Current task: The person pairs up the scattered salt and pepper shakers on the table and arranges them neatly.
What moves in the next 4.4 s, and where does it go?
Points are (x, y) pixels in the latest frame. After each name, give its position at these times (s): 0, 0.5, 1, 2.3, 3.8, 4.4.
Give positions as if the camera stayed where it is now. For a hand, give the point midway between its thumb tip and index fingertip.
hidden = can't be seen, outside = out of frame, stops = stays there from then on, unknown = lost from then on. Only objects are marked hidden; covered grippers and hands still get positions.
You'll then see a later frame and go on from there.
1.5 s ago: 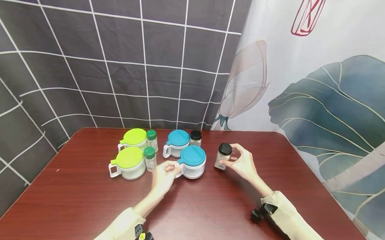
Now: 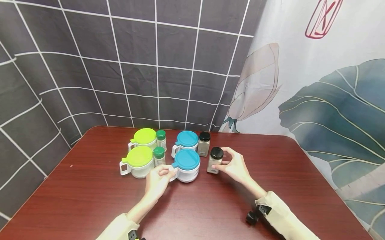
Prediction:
left hand: (177, 171) (177, 171) (176, 169) (176, 166) (176, 163) (175, 163)

